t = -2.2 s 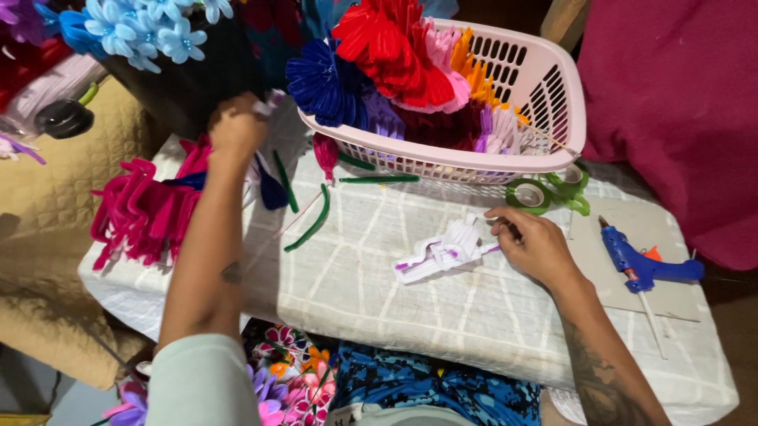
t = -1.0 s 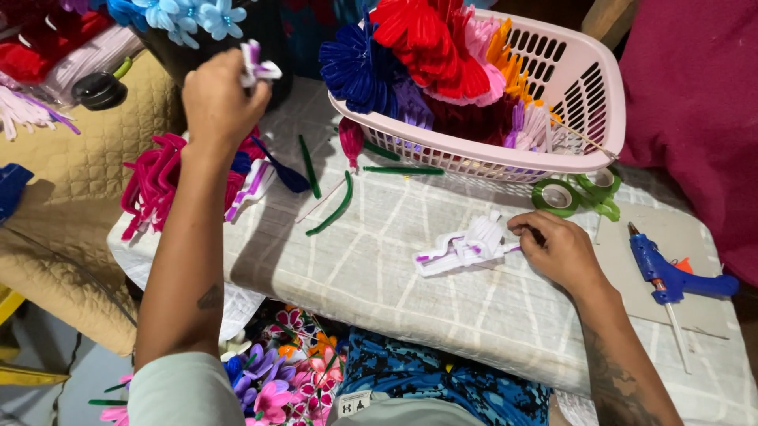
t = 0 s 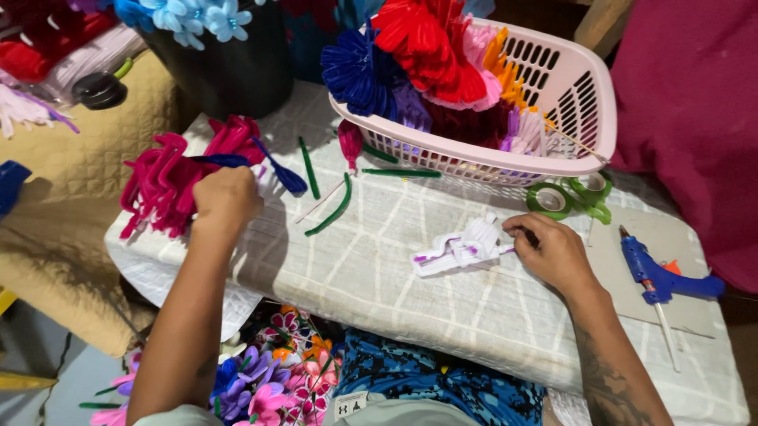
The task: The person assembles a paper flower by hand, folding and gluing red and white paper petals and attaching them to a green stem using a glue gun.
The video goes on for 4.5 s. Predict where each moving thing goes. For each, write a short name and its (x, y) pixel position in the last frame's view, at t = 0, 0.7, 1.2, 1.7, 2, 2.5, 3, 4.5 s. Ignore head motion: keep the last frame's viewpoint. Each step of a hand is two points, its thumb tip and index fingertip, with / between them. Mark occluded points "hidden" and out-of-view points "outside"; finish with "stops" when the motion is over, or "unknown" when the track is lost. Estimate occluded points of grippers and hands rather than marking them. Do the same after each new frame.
white petal with purple stripe: (482, 234) (482, 242) (541, 214) (532, 207) stops
bunch of white and purple petals: (257, 173) (427, 210) (411, 208) stops
white petal with purple stripe: (257, 182) (425, 212) hidden hidden hidden hidden hidden hidden
left hand: (244, 194)/(242, 189) (426, 228)/(418, 216) (538, 219)/(537, 204) (537, 212)/(534, 199) (542, 221)/(539, 207) (543, 225)/(542, 207) (539, 221)/(537, 207) (539, 222)/(536, 212)
right hand: (517, 236)/(505, 227) (489, 246)/(492, 235) (578, 198)/(567, 195) (537, 209)/(542, 202) (539, 209)/(545, 203) (540, 209)/(546, 205) (540, 207)/(543, 206) (537, 206)/(544, 193)

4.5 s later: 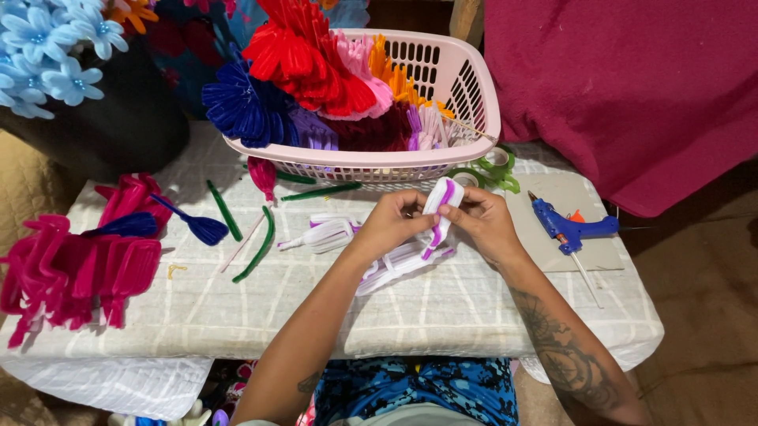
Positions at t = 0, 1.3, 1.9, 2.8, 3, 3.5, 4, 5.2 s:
white petal with purple stripe: (442, 208) (439, 213) (441, 211) (444, 216) (443, 214) (445, 206) (450, 204) (459, 194)
right hand: (438, 206)/(442, 192) (437, 212)/(433, 201) (435, 211)/(436, 199) (439, 213)/(440, 205) (440, 212)/(441, 205) (439, 204)/(441, 194) (442, 203)/(443, 197) (453, 194)/(452, 192)

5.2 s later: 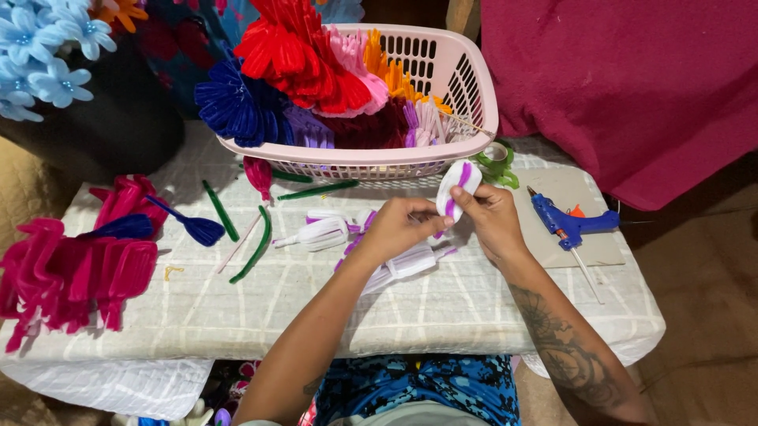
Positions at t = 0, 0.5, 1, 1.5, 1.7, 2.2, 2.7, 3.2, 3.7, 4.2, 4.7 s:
white petal with purple stripe: (458, 189) (472, 198) (479, 209) (476, 196) (474, 198) (470, 202) (465, 199) (471, 197) (473, 198) (454, 187) (418, 191)
left hand: (450, 225)/(448, 215) (461, 235)/(457, 233) (463, 246)/(463, 242) (459, 234)/(457, 227) (454, 217)/(451, 209) (454, 215)/(452, 205) (457, 236)/(455, 238) (462, 232)/(457, 234) (461, 231)/(458, 233) (444, 200)/(436, 195) (427, 185)/(423, 177)
right hand: (453, 189)/(451, 188) (463, 180)/(451, 198) (495, 178)/(464, 204) (470, 187)/(456, 181) (458, 190)/(454, 182) (453, 191)/(432, 184) (442, 199)/(430, 195) (439, 207)/(438, 205) (439, 201)/(443, 205) (443, 194)/(445, 180) (443, 211)/(438, 173)

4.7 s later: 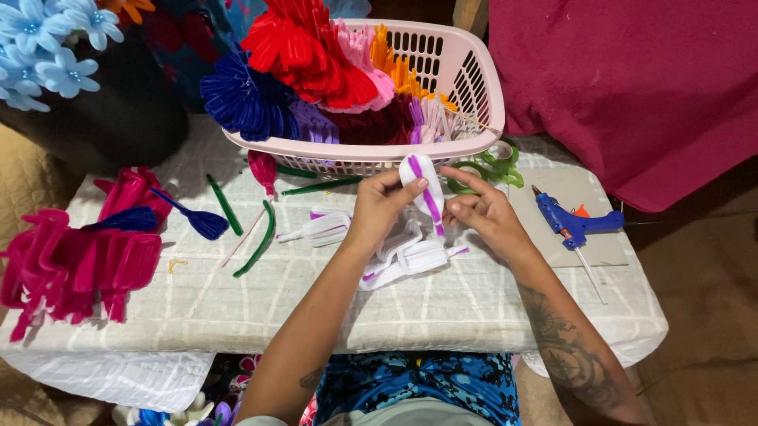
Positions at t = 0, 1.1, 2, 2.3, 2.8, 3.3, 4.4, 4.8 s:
blue hot glue gun: (568, 224) (569, 223) (615, 199) (623, 209) (624, 208) (632, 208) (621, 209) (621, 209)
white petal with purple stripe: (423, 187) (466, 206) (498, 213) (504, 212) stops
left hand: (432, 181)/(428, 173) (478, 198)/(477, 164) (503, 205)/(493, 185) (504, 206)/(489, 186) stops
right hand: (448, 207)/(443, 169) (599, 239)/(579, 205) (600, 216)/(606, 206) (606, 223)/(600, 228) (609, 221)/(614, 240) (614, 221)/(606, 233) (604, 222)/(615, 246) (604, 224)/(609, 243)

